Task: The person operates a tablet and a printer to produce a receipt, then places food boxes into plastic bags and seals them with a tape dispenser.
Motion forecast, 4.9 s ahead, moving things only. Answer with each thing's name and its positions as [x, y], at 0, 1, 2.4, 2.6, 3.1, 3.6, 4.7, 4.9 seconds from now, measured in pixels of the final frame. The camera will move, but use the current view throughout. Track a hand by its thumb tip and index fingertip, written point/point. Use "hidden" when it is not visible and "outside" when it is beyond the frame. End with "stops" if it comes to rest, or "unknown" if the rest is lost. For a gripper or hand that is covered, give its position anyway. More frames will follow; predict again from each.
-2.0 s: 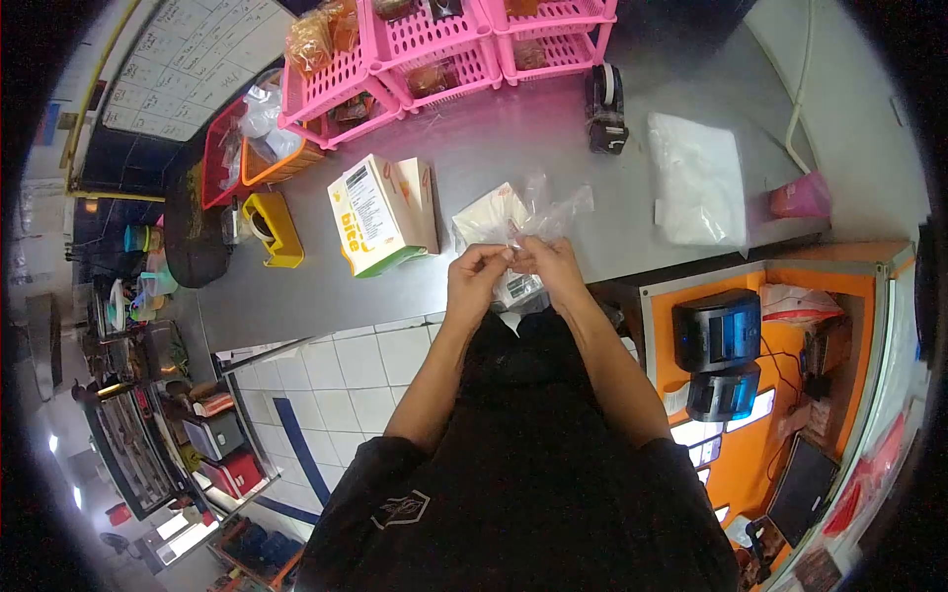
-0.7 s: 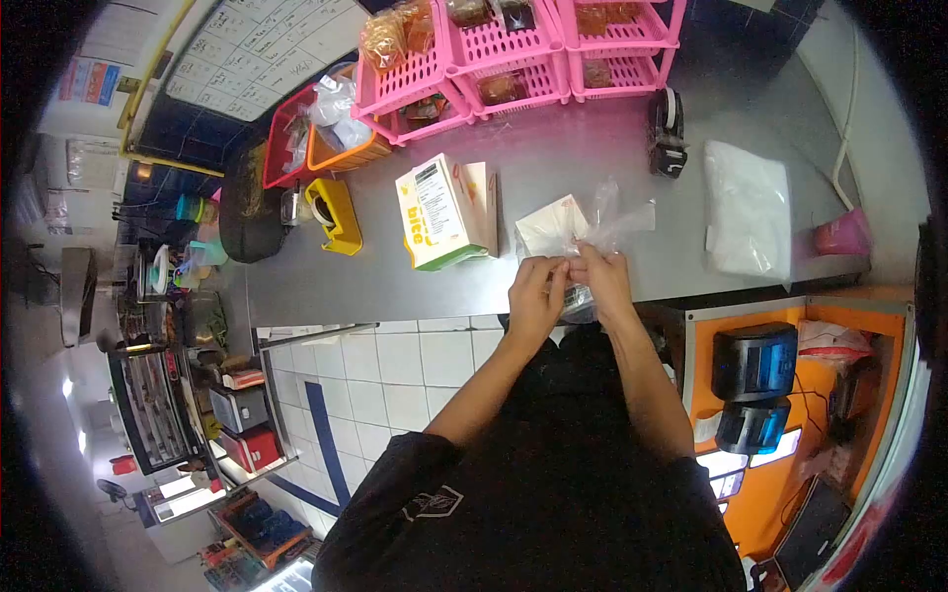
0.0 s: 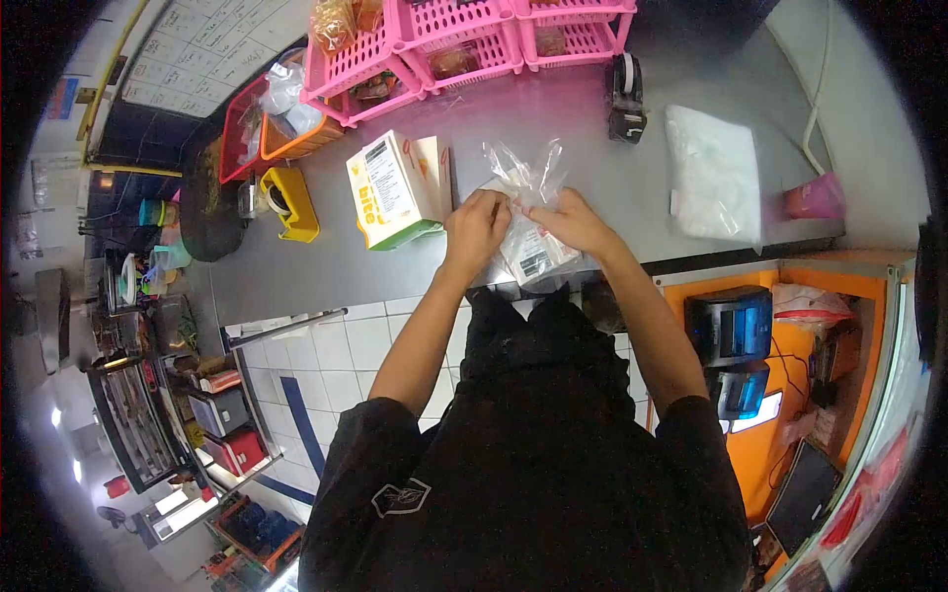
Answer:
red and white food box in clear bag: [529, 237] [524, 210] [543, 94] stops
yellow and white food box with barcode label: [390, 189] [390, 189] [388, 173] [398, 169] [344, 204] [347, 214] stops
clear plastic bag: hidden hidden [712, 178] [712, 179] [788, 195] [511, 240] [422, 306] [397, 327]
left hand: [505, 203]/[503, 197] [511, 206]/[517, 212] [426, 205]/[376, 163] [426, 208]/[383, 155] [373, 221]/[328, 196] [470, 235]/[481, 234] [410, 302]/[399, 297] [389, 325]/[399, 330]
right hand: [527, 211]/[525, 205] [551, 195]/[540, 199] [695, 180]/[701, 178] [699, 170]/[701, 173] [851, 190]/[833, 178] [500, 274]/[498, 255] [463, 287]/[467, 273] [420, 319]/[422, 301]

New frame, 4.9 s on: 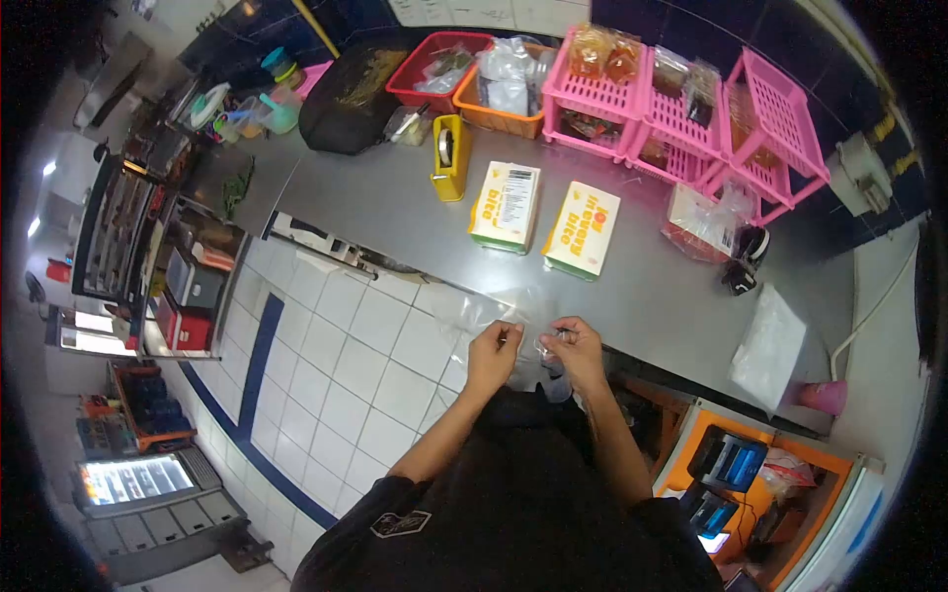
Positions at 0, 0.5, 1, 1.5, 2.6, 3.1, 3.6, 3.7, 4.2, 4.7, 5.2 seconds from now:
yellow and white food box with barcode label: [507, 206] [507, 206] [507, 206] [507, 206] [507, 206] [507, 206] [507, 206] [507, 206] [512, 200] [539, 171] [616, 253]
yellow and white 'joy in every bite' food box: [582, 229] [582, 229] [582, 229] [582, 229] [529, 346] [507, 316] [629, 325] [619, 308] [632, 274] [642, 277] [659, 284]
clear plastic bag: [518, 329] [457, 350] [419, 351] [372, 327] [437, 330] [468, 325] [595, 339] [595, 311] [599, 273] [612, 264] [629, 294]
left hand: [520, 323]/[516, 332] [482, 359]/[474, 364] [383, 350]/[378, 343] [349, 332]/[341, 303] [412, 303]/[423, 304] [420, 374]/[424, 354] [514, 360]/[520, 342] [532, 300]/[535, 286] [543, 203]/[501, 156] [559, 174]/[530, 102] [650, 266]/[600, 176]
right hand: [546, 333]/[551, 320] [486, 332]/[486, 327] [486, 363]/[480, 326] [427, 346]/[402, 320] [504, 324]/[510, 285] [522, 292]/[511, 280] [658, 320]/[653, 313] [653, 305]/[647, 298] [668, 314]/[698, 290] [662, 308]/[687, 282] [639, 320]/[663, 292]

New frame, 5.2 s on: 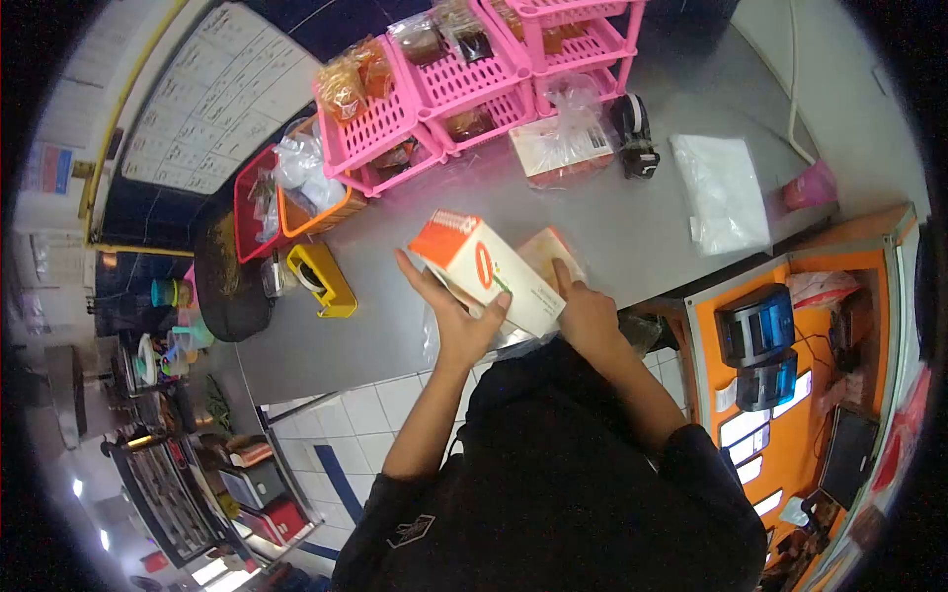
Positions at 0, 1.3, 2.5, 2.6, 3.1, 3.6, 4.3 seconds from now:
yellow and white food box with barcode label: [486, 272] [535, 292] [524, 289] stops
clear plastic bag: [504, 333] [539, 275] [501, 297] [501, 298] [513, 291] [496, 297] [494, 298]
left hand: [505, 290]/[396, 250] [541, 286]/[540, 252] [455, 331]/[453, 322] [465, 322]/[457, 314] [483, 298]/[478, 293] [466, 331]/[459, 316] [462, 380]/[462, 373]
right hand: [558, 305]/[562, 261] [552, 285]/[546, 241] [537, 297]/[542, 233] [540, 297]/[541, 231] [543, 300]/[541, 232] [540, 305]/[537, 236] [522, 294]/[542, 230]

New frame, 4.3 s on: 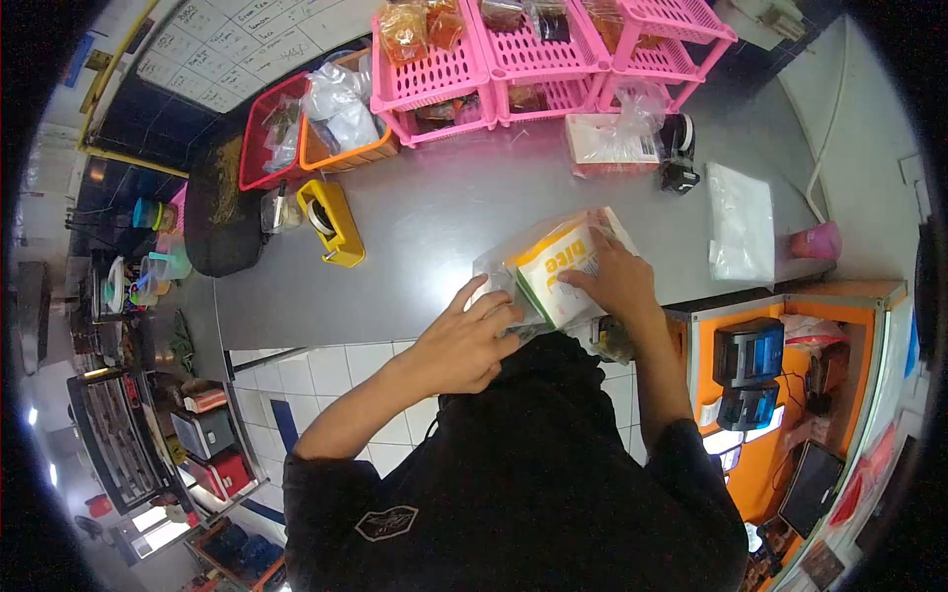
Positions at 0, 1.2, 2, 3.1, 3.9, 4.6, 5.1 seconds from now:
yellow and white food box with barcode label: [563, 272] [579, 261] [575, 248] [464, 247] [452, 247] stops
clear plastic bag: [545, 272] [548, 271] [535, 245] [455, 249] [396, 232] stops
left hand: [499, 351]/[503, 344] [504, 312]/[493, 302] [428, 216]/[413, 225] [428, 233]/[426, 213] [234, 281]/[238, 273] [323, 108]/[325, 105] [305, 99]/[297, 95]
right hand: [567, 274]/[596, 217] [627, 220]/[621, 212] [625, 191]/[621, 174] [521, 205]/[504, 208] [316, 90]/[324, 85] [333, 117]/[351, 111] [328, 117]/[340, 108]

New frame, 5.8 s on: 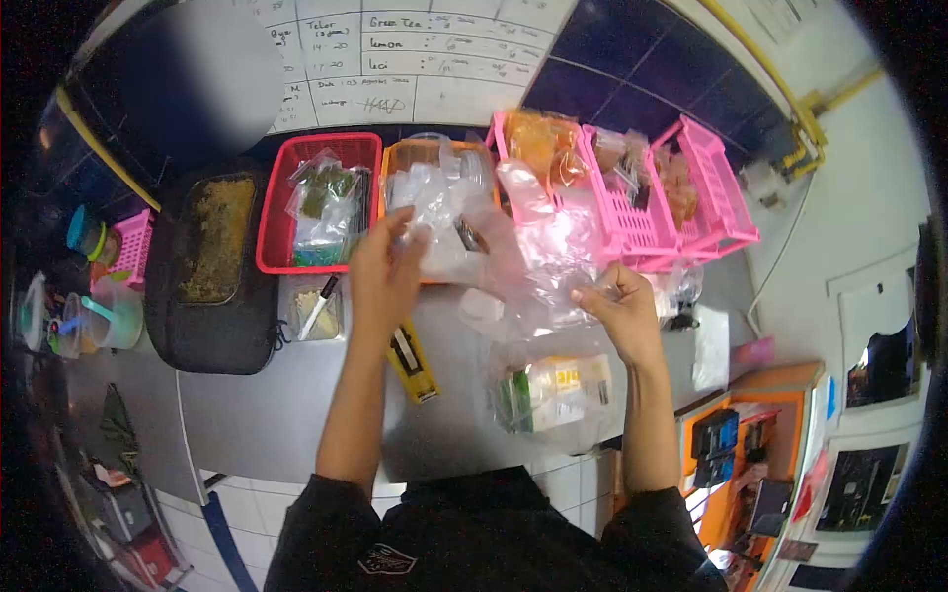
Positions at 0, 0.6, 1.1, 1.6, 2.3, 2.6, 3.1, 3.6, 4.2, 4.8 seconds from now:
yellow and white food box with barcode label: [560, 392] [560, 392] [560, 392] [560, 392] [584, 415] [577, 417] [547, 426] [588, 409] [556, 396] [532, 400]
clear plastic bag: [555, 394] [556, 385] [622, 412] [602, 423] [634, 437] [625, 444] [580, 440] [632, 433] [613, 423] [578, 394]
clear plastic glove: [541, 255] [392, 352] [601, 352] [571, 445] hidden hidden hidden hidden hidden hidden
left hand: [431, 238]/[415, 212] [380, 355]/[391, 349] [620, 411]/[626, 412] [578, 469]/[570, 460] [586, 507]/[576, 493] [595, 527]/[607, 510] [588, 523]/[604, 508] [615, 470]/[639, 453] [594, 435]/[602, 407] [604, 388]/[593, 388]
right hand: [577, 290]/[589, 295] [561, 429]/[571, 401] [664, 410]/[668, 399] [669, 442]/[677, 419] [703, 394]/[706, 381] [659, 434]/[660, 424] [576, 450]/[556, 409] [611, 482]/[612, 437] [638, 484]/[635, 447] [563, 427]/[589, 381]

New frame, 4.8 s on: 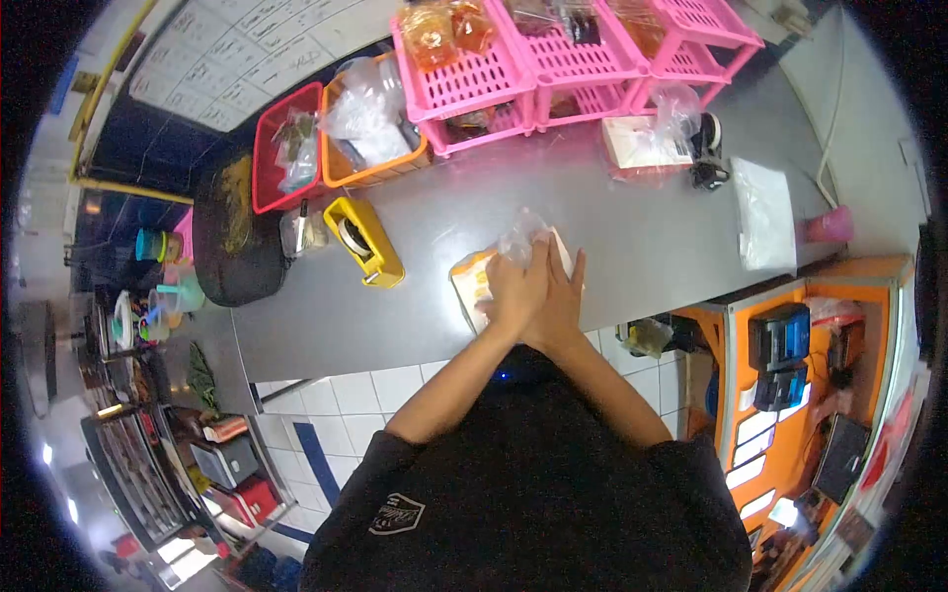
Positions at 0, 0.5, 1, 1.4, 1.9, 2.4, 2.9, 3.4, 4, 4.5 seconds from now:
yellow and white food box with barcode label: [504, 277] [518, 278] [464, 274] [446, 296] [496, 272] [511, 274] [510, 269] [506, 272] [498, 270] [499, 269]
clear plastic bag: [515, 259] [537, 274] [444, 281] [445, 293] [496, 282] [518, 285] [508, 281] [517, 269] stops
left hand: [540, 247]/[537, 250] [466, 378]/[482, 356] [409, 313]/[414, 259] [311, 268]/[326, 272] [305, 230]/[301, 229] [295, 255]/[300, 250] [497, 278]/[502, 278] [512, 290]/[518, 292] [509, 290]/[512, 289] [508, 289]/[511, 287]
right hand: [491, 298]/[519, 240] [572, 238]/[572, 227] [450, 197]/[443, 148] [450, 278]/[444, 241] [516, 253]/[527, 264] [528, 283]/[530, 274] [531, 280]/[519, 270] [529, 281]/[535, 292] [520, 269]/[521, 284] [522, 268]/[520, 286]

